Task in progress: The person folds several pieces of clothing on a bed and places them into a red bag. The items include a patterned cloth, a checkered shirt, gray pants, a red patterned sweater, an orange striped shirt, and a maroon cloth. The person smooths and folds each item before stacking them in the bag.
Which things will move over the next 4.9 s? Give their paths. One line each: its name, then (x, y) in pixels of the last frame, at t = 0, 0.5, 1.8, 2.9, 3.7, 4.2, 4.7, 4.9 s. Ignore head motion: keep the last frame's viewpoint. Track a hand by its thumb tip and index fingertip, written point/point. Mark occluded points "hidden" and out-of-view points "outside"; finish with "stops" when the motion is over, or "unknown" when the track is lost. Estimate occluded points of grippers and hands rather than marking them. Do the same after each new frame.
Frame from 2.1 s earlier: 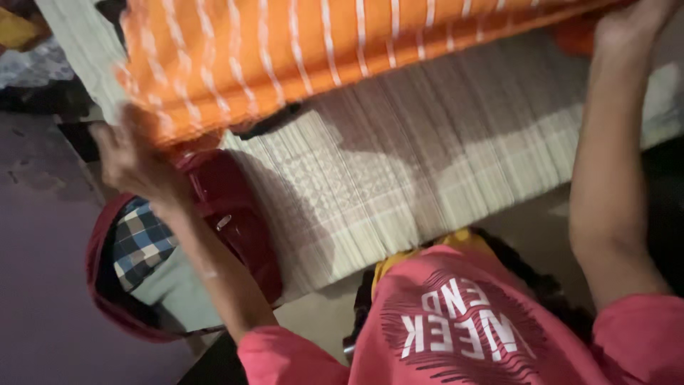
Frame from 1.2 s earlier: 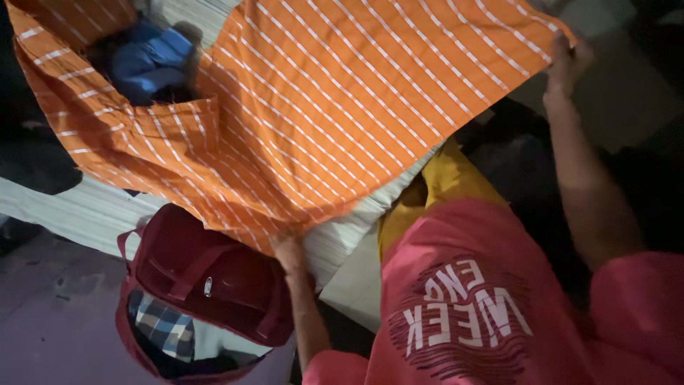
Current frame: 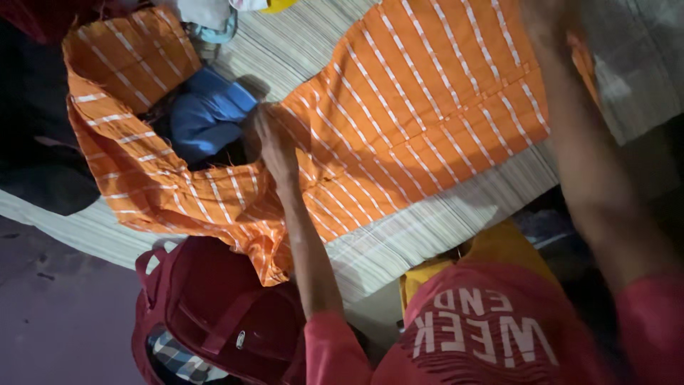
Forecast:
orange striped shirt: (353, 139) (354, 167) (419, 178) (377, 180) (387, 174) (388, 181) (393, 170) (397, 172)
left hand: (282, 136)/(262, 116) (312, 197)/(310, 191) (334, 251)/(315, 253) (352, 244)/(311, 240) (333, 223)/(328, 206) (297, 213)/(289, 206) (293, 220)/(285, 203) (278, 219)/(274, 214)

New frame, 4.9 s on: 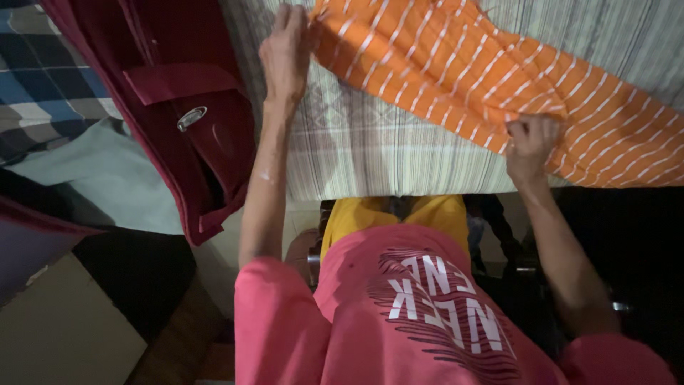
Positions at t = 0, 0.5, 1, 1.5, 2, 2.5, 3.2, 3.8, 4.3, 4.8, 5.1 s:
orange striped shirt: (492, 86) (492, 94) (459, 110) (455, 107) (437, 128) (444, 113) (476, 124) (462, 142) (447, 111) (402, 78) (415, 98)
left hand: (300, 29)/(303, 19) (324, 80)/(323, 64) (283, 126)/(276, 104) (312, 122)/(296, 103) (279, 37)/(283, 32) (378, 85)/(364, 67) (352, 161)/(354, 152) (352, 145)/(358, 137) (223, 133)/(208, 91) (225, 142)/(201, 125) (394, 173)/(389, 144)
right hand: (509, 135)/(505, 128) (488, 147)/(486, 125) (465, 181)/(457, 153) (469, 151)/(474, 133) (448, 119)/(453, 115) (411, 113)/(402, 109) (497, 137)/(512, 119) (470, 195)/(450, 181) (582, 181)/(572, 159) (339, 164)/(365, 122) (308, 158)/(311, 115)

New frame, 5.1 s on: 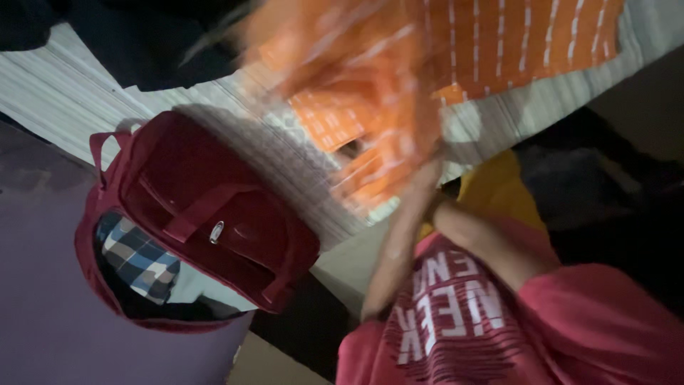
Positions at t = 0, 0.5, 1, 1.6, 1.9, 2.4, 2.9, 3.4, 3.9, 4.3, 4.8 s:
orange striped shirt: (406, 75) (451, 44) (458, 21) (468, 14) (481, 13) outside (361, 92) (180, 177) (172, 166) (178, 179) (175, 167)
left hand: (428, 151)/(406, 128) (364, 86)/(337, 66) (334, 75)/(323, 79) (343, 69)/(327, 57) (386, 97)/(374, 64) (498, 29)/(455, 18) (348, 123)/(329, 103) (129, 242)/(118, 226) (124, 190)/(100, 192) (141, 195)/(117, 192) (136, 180)/(122, 179)
right hand: (355, 175)/(335, 142) (473, 66)/(483, 49) outside outside (524, 29)/(500, 12) (549, 34)/(521, 34) (458, 49)/(436, 68) (179, 153)/(176, 140) (168, 154)/(130, 137) (155, 185)/(132, 172) (149, 178)/(123, 164)

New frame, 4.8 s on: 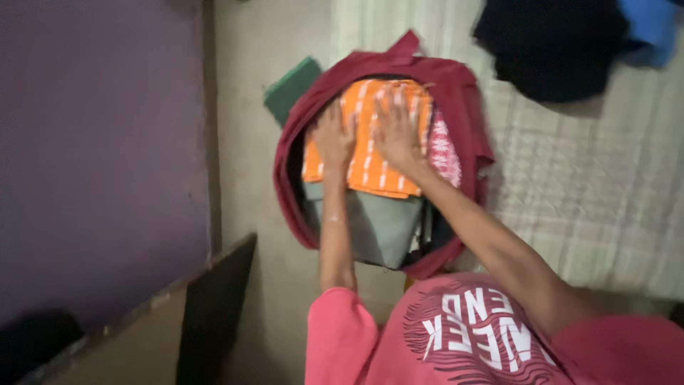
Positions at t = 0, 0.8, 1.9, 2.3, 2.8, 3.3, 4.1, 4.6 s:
orange striped shirt: (369, 137) (344, 222) stops
maroon cloth: hidden hidden outside outside (567, 198) (554, 257) (593, 234) (641, 281)
yellow garment: outside outside outside outside (668, 188) stops
left hand: (352, 116)/(335, 100) (602, 179)/(612, 159) (676, 50)/(681, 29) outside (539, 251)/(530, 241) (575, 297)/(602, 279) unknown
right hand: (374, 130)/(377, 99) (659, 216)/(653, 206) outside outside (607, 219)/(604, 211) (596, 293)/(602, 284) outside outside

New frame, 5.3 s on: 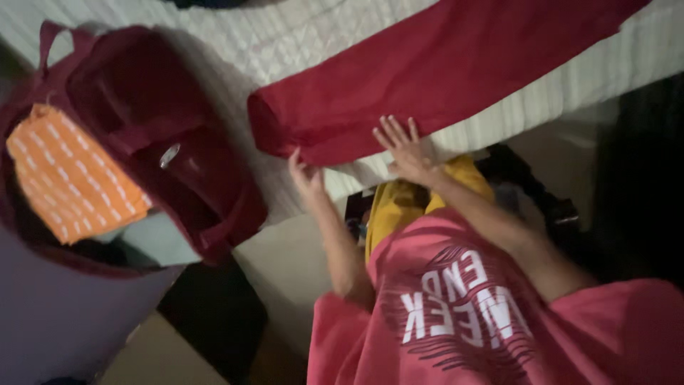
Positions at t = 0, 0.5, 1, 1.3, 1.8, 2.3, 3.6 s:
maroon cloth: (438, 75) (531, 45) (512, 47) (553, 38) (562, 31) outside (64, 235)
left hand: (307, 150)/(306, 151) (546, 104)/(529, 61) (420, 107)/(399, 92) (535, 76)/(493, 40) (501, 68)/(476, 60) (598, 15)/outside (68, 247)/(66, 230)
right hand: (388, 167)/(377, 128) (436, 164)/(437, 143) (484, 99)/(482, 71) (540, 80)/(510, 68) (601, 76)/(579, 56) (632, 46)/(613, 34) (189, 179)/(194, 161)

